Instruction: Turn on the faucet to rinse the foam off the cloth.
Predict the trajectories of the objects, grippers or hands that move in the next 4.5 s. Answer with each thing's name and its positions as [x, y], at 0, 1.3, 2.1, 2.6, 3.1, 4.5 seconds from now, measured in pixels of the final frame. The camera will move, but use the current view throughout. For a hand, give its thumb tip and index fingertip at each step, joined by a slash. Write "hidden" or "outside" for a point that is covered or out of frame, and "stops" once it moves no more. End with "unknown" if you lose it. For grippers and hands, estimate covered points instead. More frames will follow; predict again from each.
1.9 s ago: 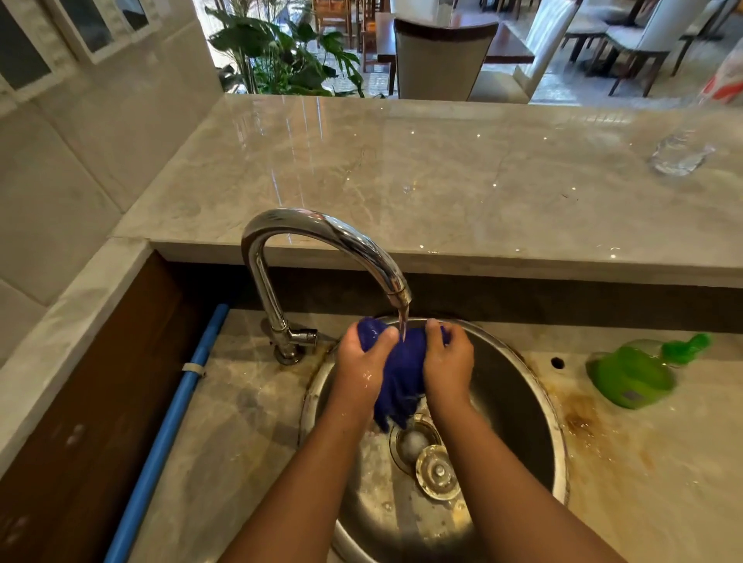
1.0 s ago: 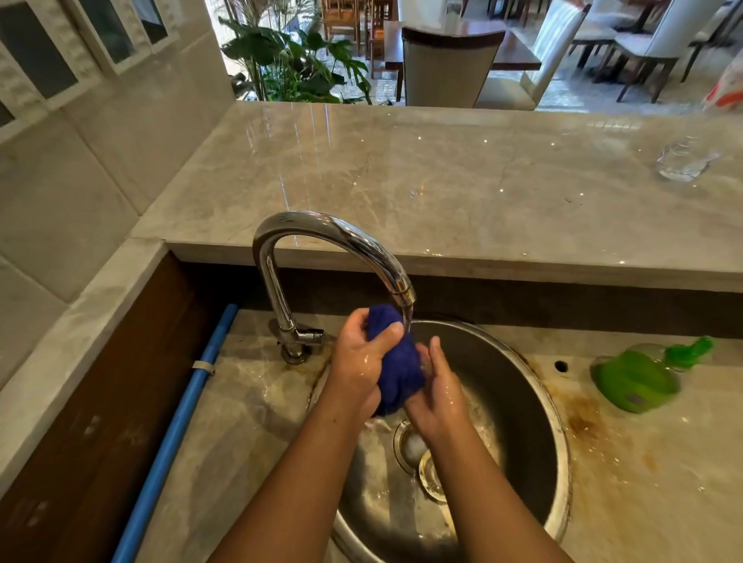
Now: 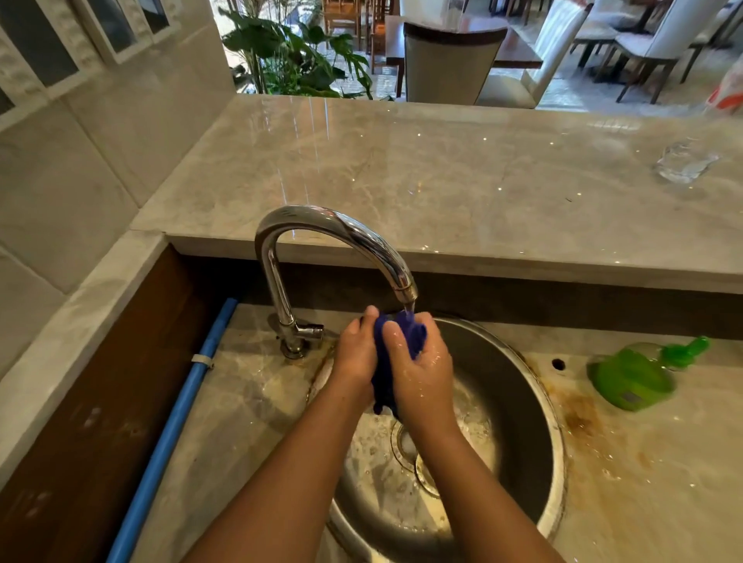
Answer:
dark blue cloth: [392, 348] [383, 351] [386, 347] [396, 333] [396, 356] [382, 351]
left hand: [371, 309]/[389, 323] [371, 311]/[383, 321] [379, 311]/[413, 330] [385, 306]/[403, 328] [386, 309]/[386, 316] [373, 297]/[391, 321]
right hand: [390, 321]/[388, 336] [383, 314]/[383, 333] [387, 304]/[386, 325] [378, 316]/[376, 333] [423, 305]/[415, 325] [385, 315]/[379, 338]

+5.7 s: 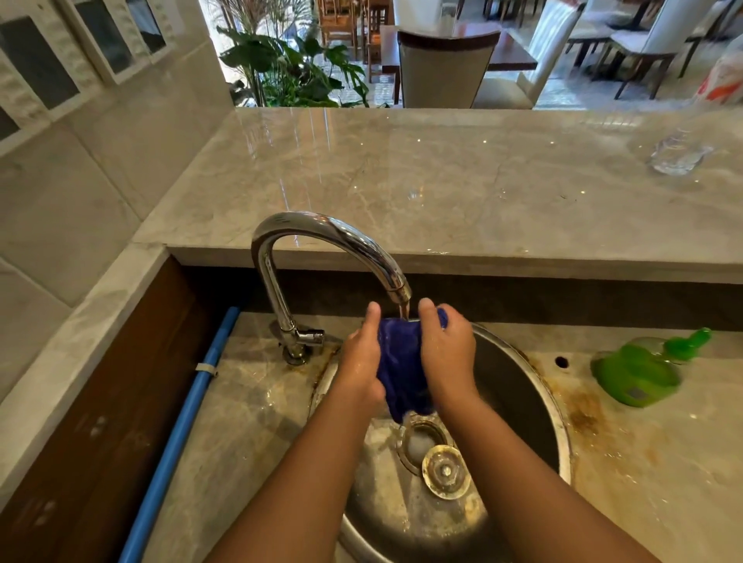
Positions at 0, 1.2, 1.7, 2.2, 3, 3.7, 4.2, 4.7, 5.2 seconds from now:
dark blue cloth: [403, 364] [407, 362] [399, 330] [409, 370] [404, 367] [389, 360] [405, 363] [401, 371] [400, 333]
left hand: [383, 304]/[396, 320] [390, 306]/[406, 319] [380, 310]/[404, 324] [392, 310]/[409, 326] [400, 314]/[401, 322] [363, 303]/[370, 314] [397, 315]/[409, 321] [390, 307]/[415, 320] [385, 313]/[412, 331]
right hand: [424, 300]/[415, 323] [427, 296]/[417, 321] [386, 311]/[380, 338] [421, 312]/[413, 329] [428, 305]/[419, 322] [416, 300]/[405, 327] [428, 299]/[420, 324] [411, 298]/[407, 325] [379, 313]/[379, 343]

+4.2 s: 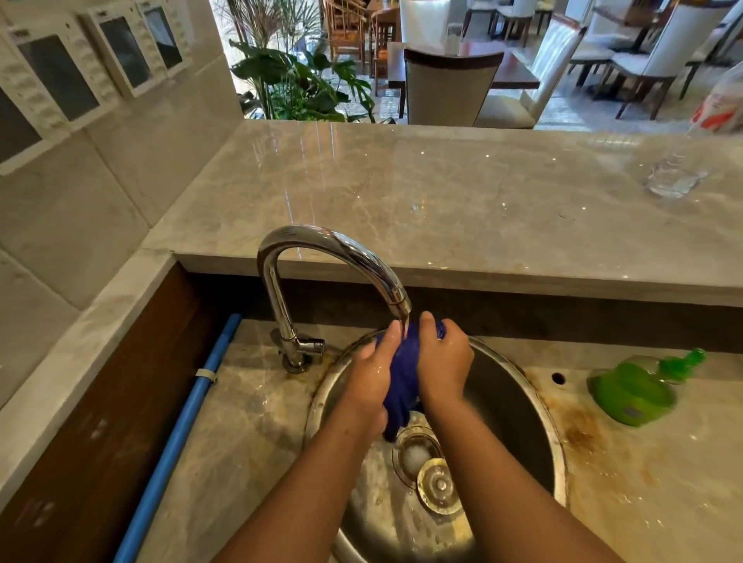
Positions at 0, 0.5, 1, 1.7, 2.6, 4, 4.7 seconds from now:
dark blue cloth: [403, 375] [399, 382] [399, 345] [390, 382] [403, 368] [391, 373] [381, 370]
left hand: [397, 328]/[408, 333] [390, 319]/[414, 332] [385, 324]/[411, 344] [388, 324]/[417, 342] [396, 314]/[405, 324] [377, 308]/[391, 325] [377, 309]/[395, 330]
right hand: [427, 312]/[419, 337] [411, 310]/[406, 337] [379, 324]/[378, 354] [394, 319]/[392, 345] [426, 306]/[417, 330] [414, 325]/[407, 350] [390, 324]/[385, 351]

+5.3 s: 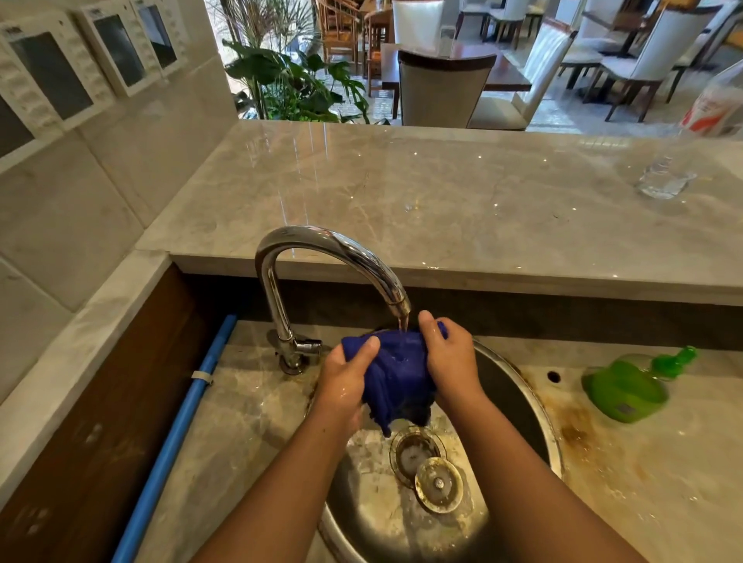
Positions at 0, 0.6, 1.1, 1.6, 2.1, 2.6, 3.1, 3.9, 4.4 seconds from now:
dark blue cloth: [398, 376] [409, 367] [385, 354] [401, 343] [396, 329] [394, 343] [393, 356] [399, 391] [389, 359]
left hand: [378, 342]/[376, 339] [402, 342]/[398, 322] [371, 304]/[372, 283] [383, 308]/[386, 296] [392, 306]/[398, 302] [388, 333]/[401, 332] [379, 323]/[382, 305] [425, 327]/[418, 323] [358, 319]/[353, 319]
right hand: [422, 311]/[414, 335] [436, 313]/[391, 331] [412, 310]/[344, 351] [412, 306]/[361, 336] [405, 300]/[367, 321] [390, 340]/[372, 339] [415, 327]/[395, 331] [406, 334]/[368, 343] [408, 319]/[406, 327]

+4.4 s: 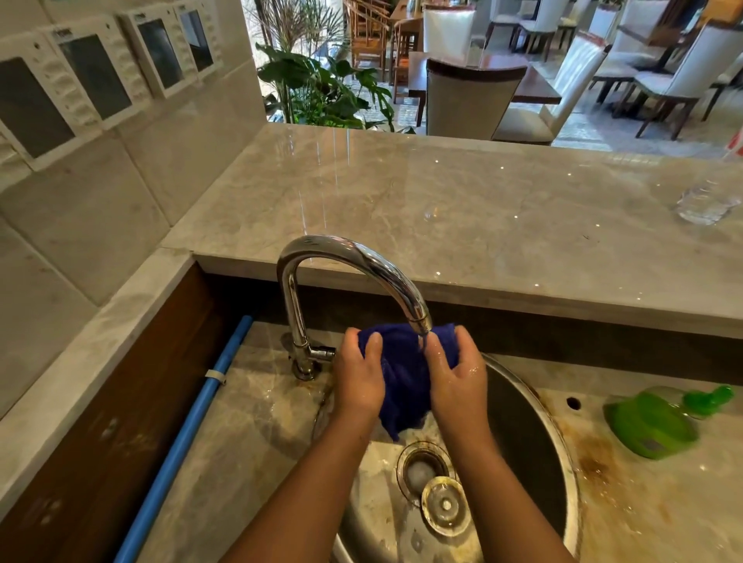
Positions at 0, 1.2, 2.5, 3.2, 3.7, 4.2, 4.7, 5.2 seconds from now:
dark blue cloth: [405, 374] [399, 347] [396, 350] [406, 393] [397, 366] [400, 382] [404, 379] [415, 386]
left hand: [375, 330]/[369, 329] [387, 328]/[408, 339] [399, 338]/[419, 353] [411, 344]/[432, 361] [396, 333]/[416, 354] [391, 327]/[406, 341] [393, 329]/[401, 334] [413, 339]/[421, 340]
right hand: [427, 335]/[424, 343] [405, 334]/[399, 353] [402, 336]/[392, 356] [420, 333]/[413, 356] [406, 339]/[398, 356] [415, 347]/[406, 357] [439, 332]/[430, 346] [446, 329]/[436, 343]

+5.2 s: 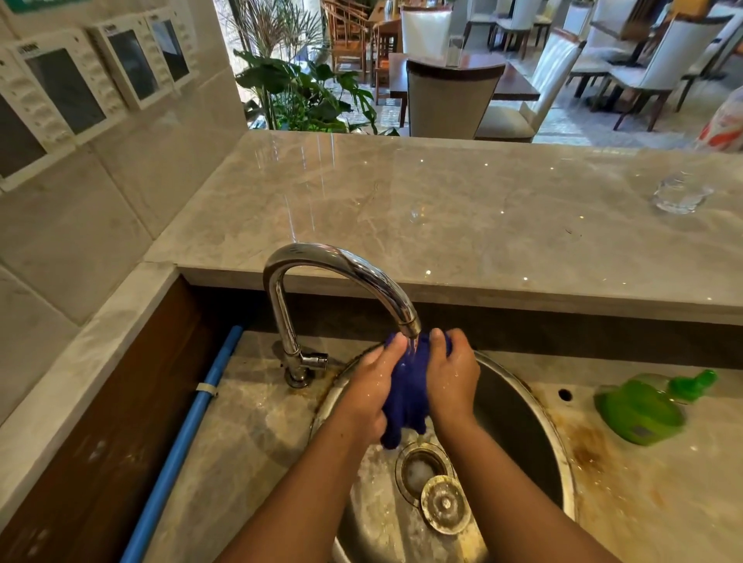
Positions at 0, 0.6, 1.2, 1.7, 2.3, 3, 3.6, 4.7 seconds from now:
left hand: [404, 342]/[412, 342] [405, 344]/[413, 345] [401, 347]/[413, 349] [403, 346]/[422, 354] [399, 338]/[422, 344] [393, 337]/[415, 344] [397, 335]/[424, 346] [412, 365]/[404, 343]
right hand: [436, 329]/[427, 343] [435, 322]/[426, 336] [424, 327]/[419, 340] [419, 333]/[413, 347] [419, 325]/[413, 339] [413, 331]/[408, 346] [414, 332]/[408, 350] [432, 348]/[425, 351]

